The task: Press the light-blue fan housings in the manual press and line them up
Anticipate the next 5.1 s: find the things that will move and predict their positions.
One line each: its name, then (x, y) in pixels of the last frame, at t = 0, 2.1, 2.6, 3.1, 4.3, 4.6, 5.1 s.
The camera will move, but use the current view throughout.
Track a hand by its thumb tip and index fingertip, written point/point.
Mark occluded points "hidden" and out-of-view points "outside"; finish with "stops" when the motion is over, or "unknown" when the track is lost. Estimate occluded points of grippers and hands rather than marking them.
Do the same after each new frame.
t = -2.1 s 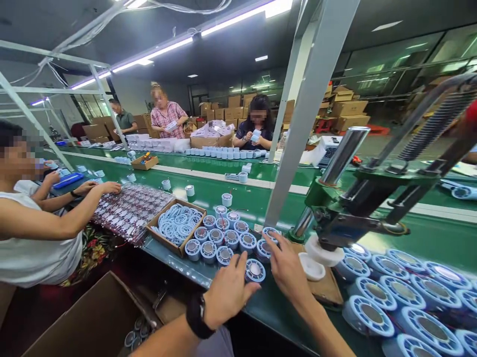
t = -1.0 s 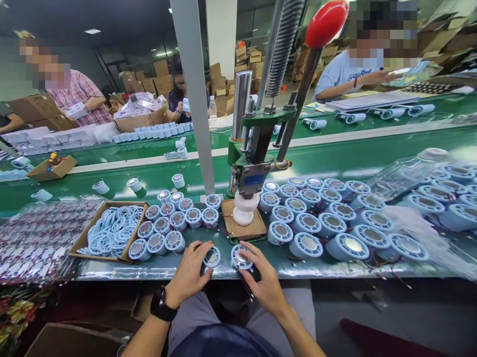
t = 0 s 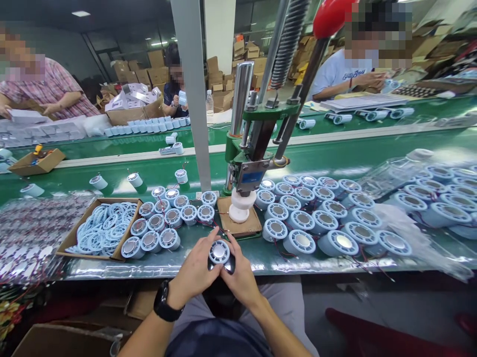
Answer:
light-blue fan housing: (219, 254) (241, 210) (235, 225) hidden (193, 191) stops
light-blue fan housing: hidden (179, 172) (199, 243) (198, 243) (239, 262) (242, 261) (218, 255)
light-blue plastic ring: (219, 251) hidden (237, 222) hidden hidden hidden hidden
light-blue plastic ring: hidden hidden hidden hidden (206, 255) (207, 253) (218, 252)
left hand: (216, 262)/(220, 228) (180, 181)/(184, 169) (171, 244)/(191, 227) (113, 216)/(113, 211) (208, 270)/(207, 237) (203, 267)/(209, 238) (216, 263)/(212, 232)
right hand: (221, 263)/(227, 233) (268, 189)/(297, 161) (223, 225)/(240, 206) (178, 190)/(178, 185) (244, 270)/(229, 250) (247, 271)/(235, 250) (224, 261)/(224, 239)

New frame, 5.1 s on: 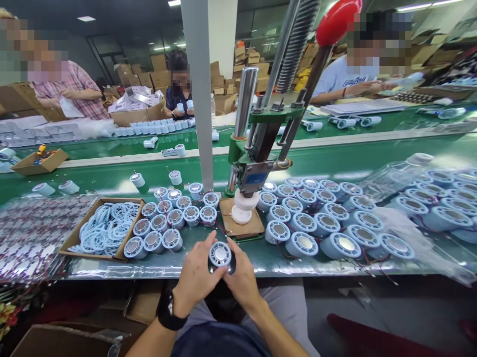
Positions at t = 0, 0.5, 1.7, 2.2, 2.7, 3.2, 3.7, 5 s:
press lever with red knob: (315, 77) (315, 77) hidden (302, 92) (303, 93) stops
light-blue fan housing: (220, 256) (220, 256) (243, 211) (243, 211) (243, 211) (242, 213) (211, 230) (210, 232)
light-blue fan housing: hidden hidden hidden (191, 177) (199, 242) (195, 247) (195, 247) (203, 264)
left hand: (219, 264)/(215, 233) (220, 263)/(217, 236) (218, 208)/(206, 184) (200, 170)/(197, 167) (203, 242)/(197, 229) (133, 224)/(135, 221) (119, 227)/(120, 230) (200, 273)/(194, 242)

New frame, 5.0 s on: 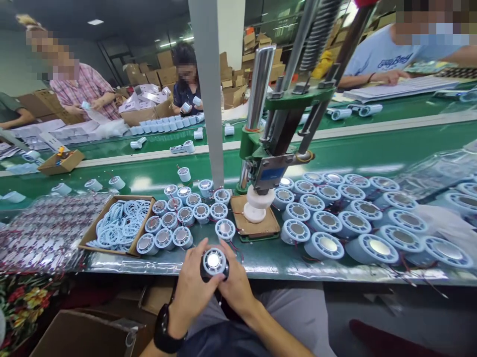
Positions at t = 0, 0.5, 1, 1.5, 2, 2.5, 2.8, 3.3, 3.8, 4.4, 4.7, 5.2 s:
press lever with red knob: (337, 69) (337, 69) (337, 69) (316, 86) (366, 215) (331, 68) stops
light-blue fan housing: (214, 263) (211, 263) (227, 238) (264, 206) (268, 207) (268, 207) (259, 205) (231, 262) (228, 230) stops
light-blue fan housing: hidden hidden hidden hidden hidden (196, 161) (200, 253) (189, 267) (189, 267) (220, 292) (232, 282) (210, 275)
light-blue plastic ring: hidden hidden hidden hidden hidden hidden hidden hidden hidden (203, 262) (202, 261) (214, 263)
left hand: (211, 272)/(204, 240) (212, 271)/(207, 245) (231, 247)/(224, 224) (269, 216)/(264, 196) (190, 168)/(192, 160) (201, 167)/(196, 164) (204, 251)/(196, 247) (125, 225)/(133, 222) (119, 217)/(121, 220) (207, 278)/(209, 272) (204, 273)/(200, 255) (216, 273)/(206, 246)
right hand: (214, 271)/(217, 243) (218, 269)/(218, 240) (358, 75)/(372, 1) outside (416, 293)/(454, 304) (359, 40)/outside (248, 211)/(276, 186) (229, 269)/(222, 254) (211, 258)/(193, 241) (230, 284)/(223, 272) (234, 277)/(233, 260) (218, 270)/(219, 250)

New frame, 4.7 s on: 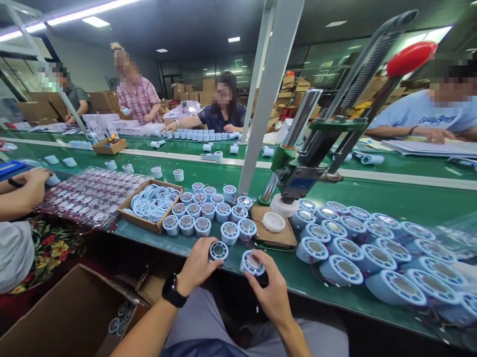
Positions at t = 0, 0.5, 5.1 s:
light-blue fan housing: (253, 264) (232, 254) (246, 237)
light-blue plastic ring: (218, 251) (231, 254) hidden
left hand: (218, 262)/(218, 245) (230, 264)/(228, 235) (245, 250)/(247, 224)
right hand: (248, 271)/(250, 255) (232, 263)/(238, 243) (248, 248)/(246, 234)

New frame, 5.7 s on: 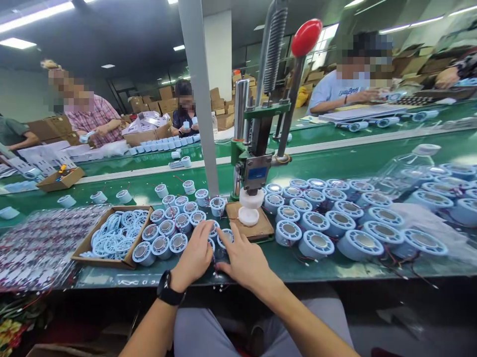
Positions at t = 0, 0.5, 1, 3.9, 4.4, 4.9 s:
light-blue fan housing: (227, 237) (232, 236) (233, 231) hidden hidden (212, 241)
light-blue fan housing: (213, 231) (212, 242) (216, 240) hidden hidden hidden
right hand: (220, 264)/(217, 228) (210, 266)/(216, 227) (208, 257)/(213, 225) unknown

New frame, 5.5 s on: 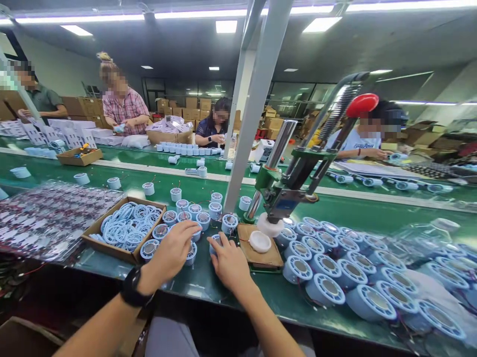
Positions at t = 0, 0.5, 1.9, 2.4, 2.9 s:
light-blue fan housing: (230, 223) (232, 219) (216, 194) outside hidden
light-blue fan housing: (215, 244) (237, 263) outside hidden hidden
left hand: (191, 233)/(204, 228) (227, 237)/(234, 231) (212, 197)/(214, 188) outside unknown
right hand: (214, 253)/(208, 237) (238, 273)/(229, 253) outside/(275, 335) unknown

